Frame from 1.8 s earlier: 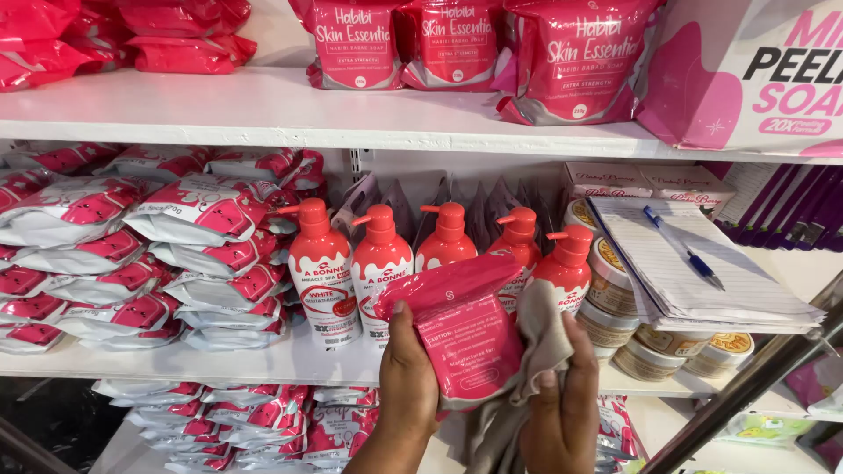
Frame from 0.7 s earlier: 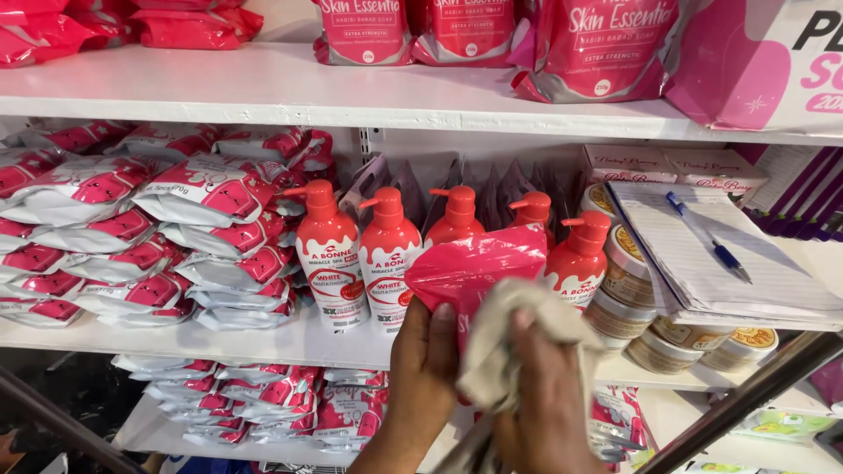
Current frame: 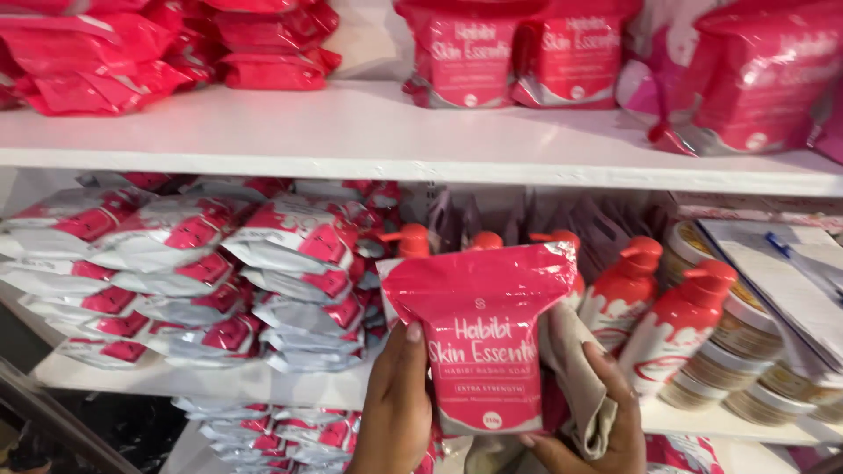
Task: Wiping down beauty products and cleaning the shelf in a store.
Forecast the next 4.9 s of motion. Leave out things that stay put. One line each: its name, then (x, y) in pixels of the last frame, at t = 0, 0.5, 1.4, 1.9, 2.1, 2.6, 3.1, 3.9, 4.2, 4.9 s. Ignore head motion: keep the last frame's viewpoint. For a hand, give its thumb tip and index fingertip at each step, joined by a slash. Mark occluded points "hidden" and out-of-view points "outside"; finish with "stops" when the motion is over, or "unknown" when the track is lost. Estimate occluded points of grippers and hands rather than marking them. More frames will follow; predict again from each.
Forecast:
beige cleaning cloth: (577, 382) (437, 292) (363, 126) (371, 143) (368, 143) (364, 148) (369, 151) (385, 161) (381, 158) (365, 169)
pink Habibi soap pouch: (482, 342) (323, 236) outside outside outside outside outside outside outside outside
left hand: (412, 327)/(444, 307) (316, 336)/(260, 218) (301, 6)/outside (288, 14)/outside (297, 15)/outside outside (272, 6)/outside (311, 40)/(315, 25) outside (284, 15)/outside
right hand: (528, 441)/(593, 354) (377, 375)/(418, 323) (327, 4)/outside (361, 64)/(335, 8) (363, 72)/(329, 9) (341, 87)/(306, 20) (348, 86)/(331, 27) (357, 101)/(328, 31) (352, 86)/(324, 31) (339, 126)/(343, 76)

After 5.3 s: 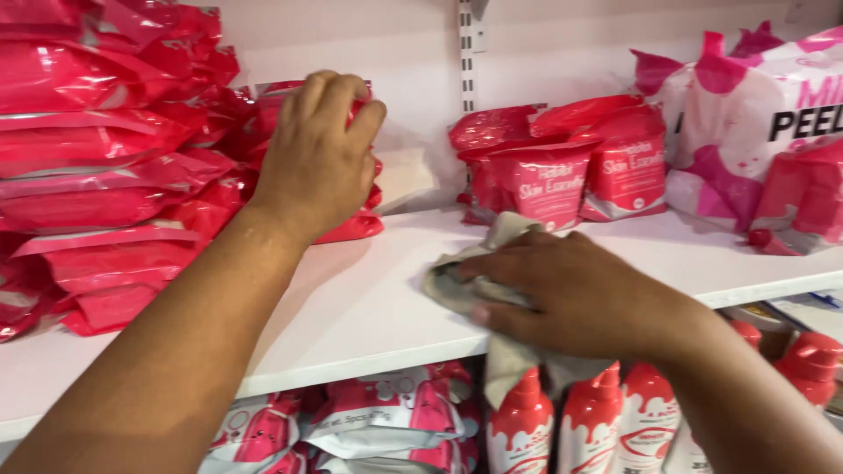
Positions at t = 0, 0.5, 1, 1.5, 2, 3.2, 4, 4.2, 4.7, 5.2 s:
beige cleaning cloth: (501, 296) (655, 266) (767, 254) outside outside outside outside outside (830, 465) outside
pink Habibi soap pouch: (543, 184) (536, 185) (620, 200) (830, 449) outside outside outside (770, 466) outside (758, 468)
left hand: (357, 148)/(371, 111) (509, 176)/(492, 160) (573, 164)/(572, 174) (761, 460)/(696, 391) outside/(787, 430) (677, 414)/(709, 395) outside outside/(734, 461) outside/(762, 455) outside/(740, 438)
right hand: (481, 316)/(462, 269) (658, 286)/(629, 231) (807, 245)/(790, 187) outside outside outside/(801, 436) outside outside outside/(817, 466) outside/(831, 424)

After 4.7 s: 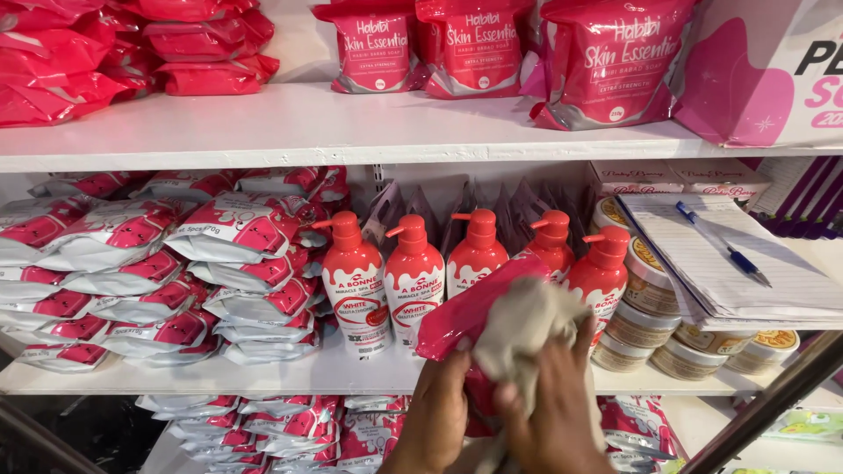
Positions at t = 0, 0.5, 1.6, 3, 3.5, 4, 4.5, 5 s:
beige cleaning cloth: (527, 329) (544, 307) (562, 361) (339, 227) (237, 175) (248, 122) (255, 146) (262, 156)
pink Habibi soap pouch: (468, 323) (478, 325) (498, 336) (225, 185) (89, 7) outside outside outside
left hand: (467, 347)/(490, 319) (470, 337)/(491, 311) (464, 348)/(415, 286) (244, 261)/(188, 167) (144, 109)/outside outside outside outside
right hand: (512, 371)/(525, 332) (526, 359)/(537, 301) (554, 368)/(556, 323) (304, 243)/(350, 181) (196, 110)/(225, 61) outside (235, 46)/outside (252, 67)/(233, 6)

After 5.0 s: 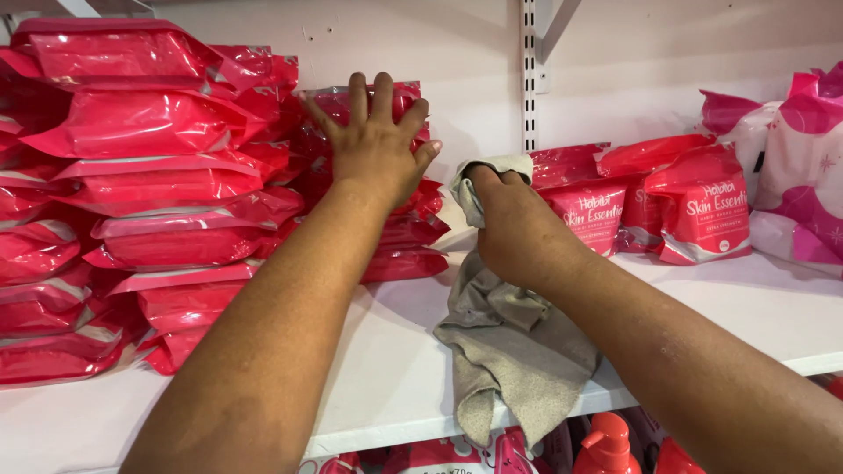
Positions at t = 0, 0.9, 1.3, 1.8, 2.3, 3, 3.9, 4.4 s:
beige cleaning cloth: (511, 329) (569, 367) (751, 372) outside outside outside outside outside
pink Habibi soap pouch: (586, 217) (563, 228) (555, 229) outside outside outside outside outside
left hand: (436, 148)/(423, 105) (518, 217)/(500, 168) (512, 197)/(499, 199) (770, 248)/(721, 230) outside outside outside outside
right hand: (491, 232)/(471, 175) (534, 377)/(512, 325) (721, 356)/(679, 301) outside outside outside outside outside

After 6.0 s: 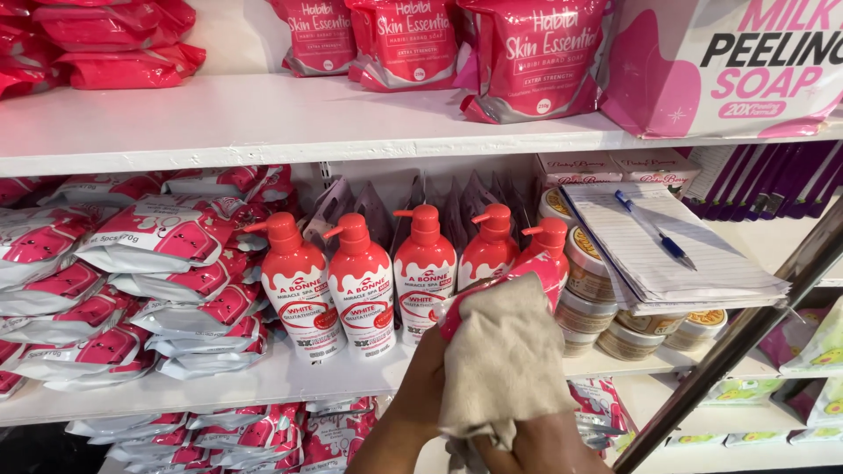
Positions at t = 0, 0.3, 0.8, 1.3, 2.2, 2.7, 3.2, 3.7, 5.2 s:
beige cleaning cloth: (503, 355) (553, 334) (538, 337) (516, 341) hidden hidden hidden (146, 71) (138, 30)
pink Habibi soap pouch: (494, 296) (469, 318) (459, 315) (441, 315) (470, 324) (315, 312) (68, 184) outside outside
left hand: (472, 329)/(488, 293) (431, 322)/(449, 298) (413, 294)/(432, 281) (416, 305)/(434, 290) (444, 350)/(433, 287) (285, 318)/(263, 256) (41, 276)/outside outside outside
right hand: (538, 364)/(532, 332) (563, 326)/(562, 296) unknown

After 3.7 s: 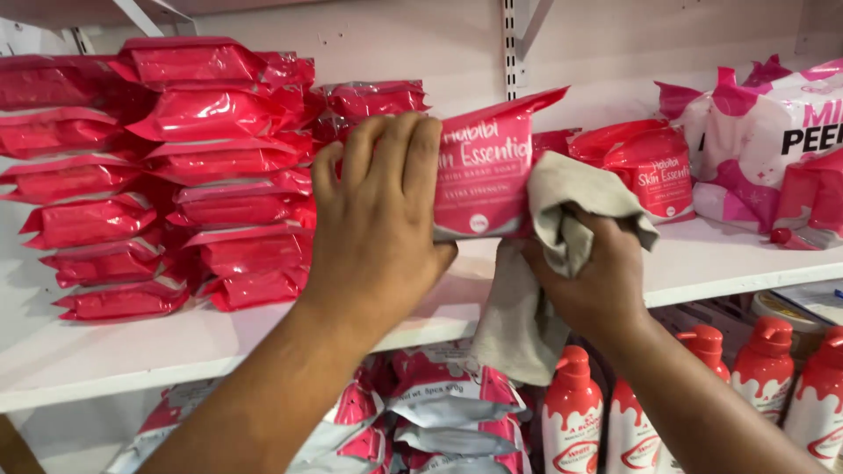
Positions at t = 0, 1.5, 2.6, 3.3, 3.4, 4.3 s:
beige cleaning cloth: (553, 244) (449, 204) (462, 280) (462, 254) (466, 263) (456, 265)
pink Habibi soap pouch: (477, 171) (386, 74) (359, 74) stops
left hand: (447, 242)/(432, 120) (444, 79)/(431, 43) (233, 113)/(161, 40) (231, 164)/(170, 100) (130, 158)/(39, 107) (103, 164)/(9, 124)
right hand: (527, 247)/(558, 195) (464, 229)/(437, 201) (394, 233)/(426, 229) (345, 313)/(356, 285) (345, 315)/(358, 293) (339, 310)/(351, 277)

